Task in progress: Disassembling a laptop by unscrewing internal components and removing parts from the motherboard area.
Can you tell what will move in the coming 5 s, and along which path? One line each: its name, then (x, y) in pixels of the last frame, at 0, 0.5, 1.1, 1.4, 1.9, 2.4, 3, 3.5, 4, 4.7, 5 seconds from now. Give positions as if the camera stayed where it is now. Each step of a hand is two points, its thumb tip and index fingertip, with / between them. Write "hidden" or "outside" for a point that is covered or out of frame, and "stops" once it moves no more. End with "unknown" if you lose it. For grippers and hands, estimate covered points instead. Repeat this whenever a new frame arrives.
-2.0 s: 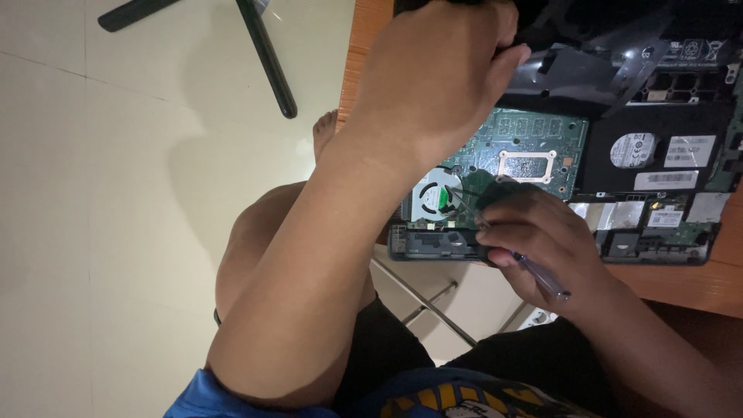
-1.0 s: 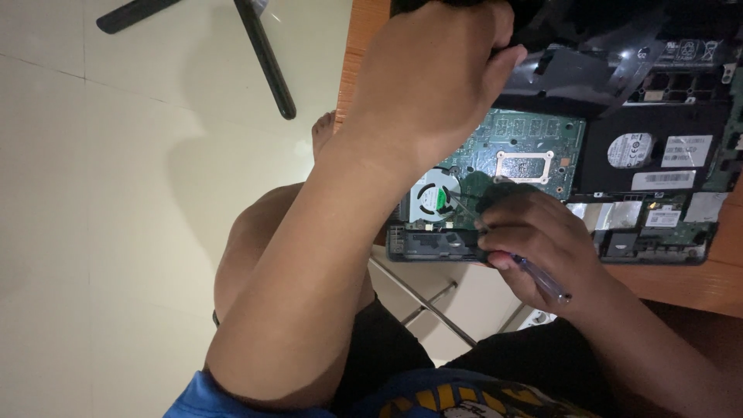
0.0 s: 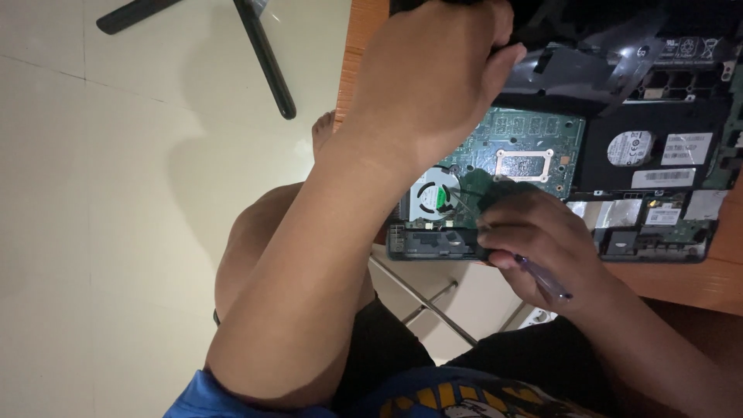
open black laptop: (580, 121) (580, 121) (580, 121) (580, 121) (580, 121) (595, 84) (614, 64) (689, 60) (608, 48) (621, 50) (621, 50)
screwdriver with translucent purple handle: (518, 257) (518, 257) (516, 256) (522, 259) (531, 258) outside outside outside (726, 97) (729, 96) outside
black plastic insulating sheet: (563, 70) (563, 70) (562, 70) (563, 71) (570, 76) (542, 77) (535, 75) (544, 131) (515, 141) (523, 136) (518, 140)
left hand: (512, 50)/(483, 58) (513, 51)/(481, 60) (513, 52)/(481, 62) (513, 53)/(483, 60) (518, 51)/(486, 66) (517, 53)/(505, 27) (522, 62)/(522, 39) (570, 143)/(559, 117) (501, 191)/(510, 157) (508, 201)/(565, 70) (502, 192)/(528, 126)
right hand: (494, 257)/(484, 242) (494, 261)/(485, 242) (493, 258)/(485, 239) (498, 265)/(490, 248) (515, 267)/(493, 245) outside outside outside/(740, 128) (683, 122)/(686, 153) (679, 122)/(684, 158) (688, 124)/(679, 135)

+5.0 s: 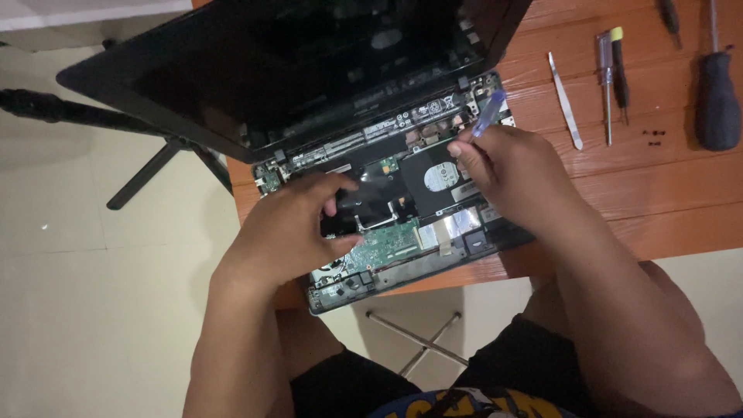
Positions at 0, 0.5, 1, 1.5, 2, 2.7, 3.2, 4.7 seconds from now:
screwdriver with translucent purple handle: (483, 123) (550, 85) (574, 109) (552, 79) (415, 164) (387, 194) (386, 193) (370, 185)
black plastic insulating sheet: (371, 197) (377, 196) (378, 196) (380, 196) (388, 206) (359, 216) stops
left hand: (353, 242)/(356, 192) (369, 241)/(354, 221) (366, 240)/(351, 222) (366, 242)/(356, 209) (386, 276)/(368, 182) (303, 197)/(260, 157) (290, 194)/(257, 145) (269, 183)/(248, 157)
right hand: (457, 153)/(468, 157) (535, 96)/(500, 90) (576, 127)/(524, 86) (551, 86)/(528, 65) (423, 167)/(406, 156) (400, 220)/(386, 201) (400, 218)/(382, 199) (369, 191)/(365, 177)

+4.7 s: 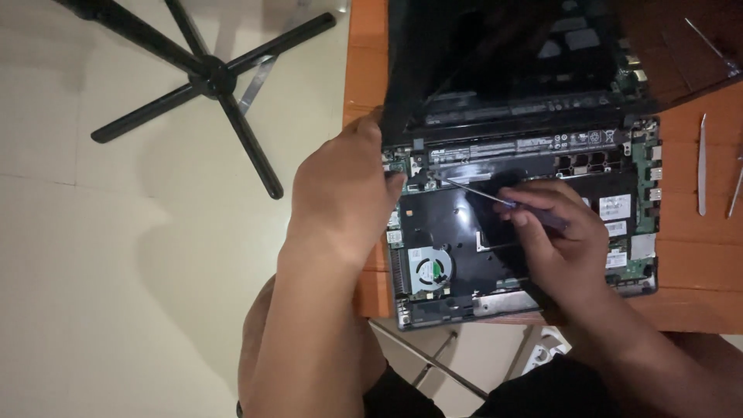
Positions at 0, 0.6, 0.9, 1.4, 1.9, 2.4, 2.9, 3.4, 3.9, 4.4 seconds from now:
screwdriver with translucent purple handle: (511, 204) (502, 205) (491, 211) (488, 205) (500, 209) (501, 208) (510, 204) (528, 192) stops
left hand: (397, 174)/(371, 136) (402, 179)/(370, 138) (402, 179)/(369, 136) (401, 176)/(371, 139) (411, 202)/(409, 188) (417, 184)/(418, 180) (412, 187)/(419, 190) (413, 198)/(422, 190) (417, 181)/(421, 196) (416, 185)/(423, 188)
right hand: (510, 211)/(504, 194) (504, 214)/(496, 193) (490, 222)/(485, 198) (493, 212)/(483, 197) (512, 216)/(503, 202) (512, 216)/(500, 201) (521, 211)/(513, 194) (537, 198)/(529, 187) stops

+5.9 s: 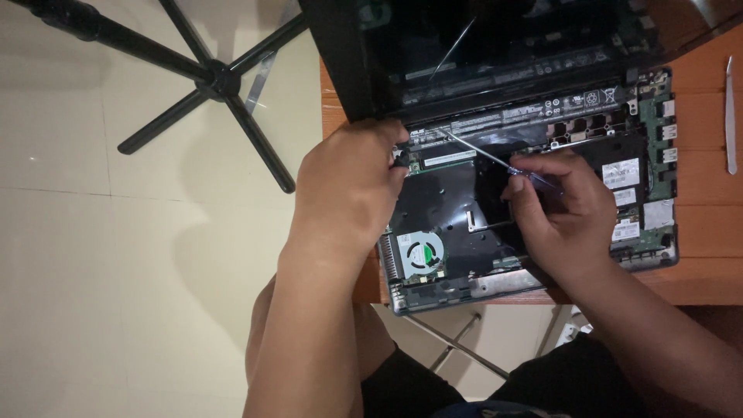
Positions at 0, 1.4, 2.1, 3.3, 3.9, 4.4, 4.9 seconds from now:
open black laptop: (511, 125) (451, 144) (466, 150) (469, 143) (469, 143) (490, 132) (509, 127)
screwdriver with translucent purple handle: (511, 168) (502, 179) (486, 192) (424, 221) (480, 194) (486, 182) (481, 182)
left hand: (398, 171)/(403, 136) (345, 109)/(338, 75) (341, 84)/(357, 108) (344, 84)/(357, 92) (339, 86)/(356, 92) (387, 102)/(368, 99) (359, 158)/(383, 163)
right hand: (517, 175)/(520, 163) (506, 188)/(506, 174) (491, 210)/(502, 182) (418, 304)/(406, 237) (495, 206)/(486, 182) (509, 186)/(495, 172) (502, 188)/(489, 172)

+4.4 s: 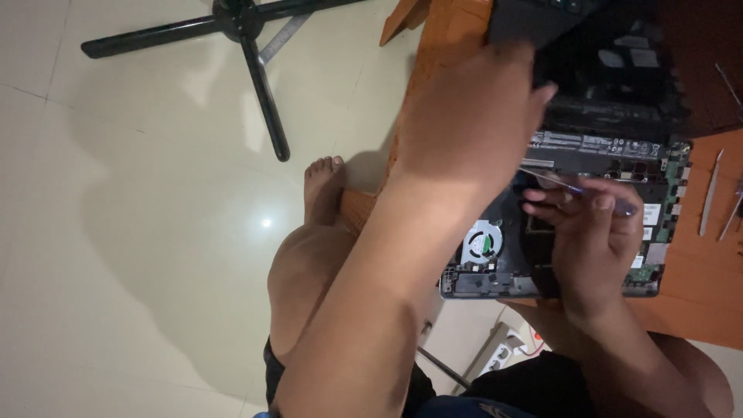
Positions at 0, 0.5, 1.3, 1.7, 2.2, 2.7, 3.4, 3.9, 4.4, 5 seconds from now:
screwdriver with translucent purple handle: (576, 189) (575, 188) (571, 188) (564, 201) (524, 216) (524, 216) (523, 217) (516, 216) (516, 210) (506, 206)
left hand: (547, 88)/(518, 80) (460, 136)/(473, 149) (484, 150)/(480, 161) (485, 150)/(482, 160) (483, 150)/(483, 158) (481, 149)/(481, 157) (481, 147)/(479, 157) (480, 148)/(479, 158) (476, 149)/(480, 148) (475, 151)/(480, 151)
right hand: (604, 196)/(585, 183) (600, 197)/(581, 181) (586, 204)/(578, 186) (579, 219)/(567, 199) (526, 249)/(541, 219) (525, 245)/(537, 224) (525, 241)/(536, 224) (512, 247)/(524, 219) (512, 234)/(511, 209) (507, 232)/(501, 206)

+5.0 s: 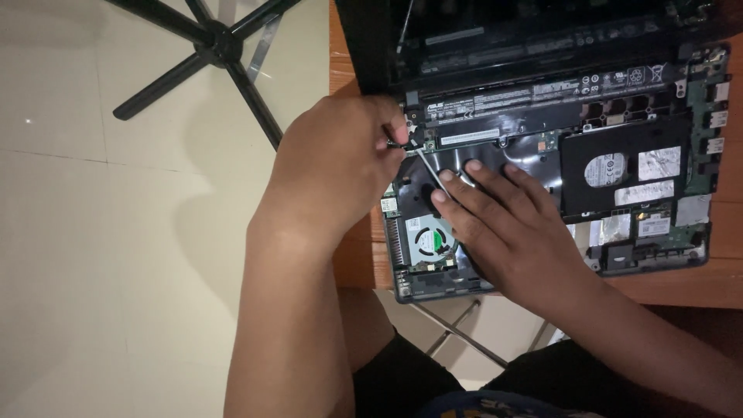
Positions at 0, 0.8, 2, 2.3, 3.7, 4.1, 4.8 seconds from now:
screwdriver with translucent purple handle: (449, 199) (454, 205) (479, 202) (471, 201) (462, 205) stops
left hand: (390, 149)/(399, 146) (402, 152)/(411, 147) (397, 143)/(400, 167) (395, 142)/(408, 160) (379, 138)/(369, 155) (389, 150)/(366, 157) (365, 146)/(372, 149)
right hand: (461, 225)/(437, 202) (462, 232)/(440, 211) (488, 231)/(478, 195) (481, 230)/(473, 197) (477, 235)/(464, 207) stops

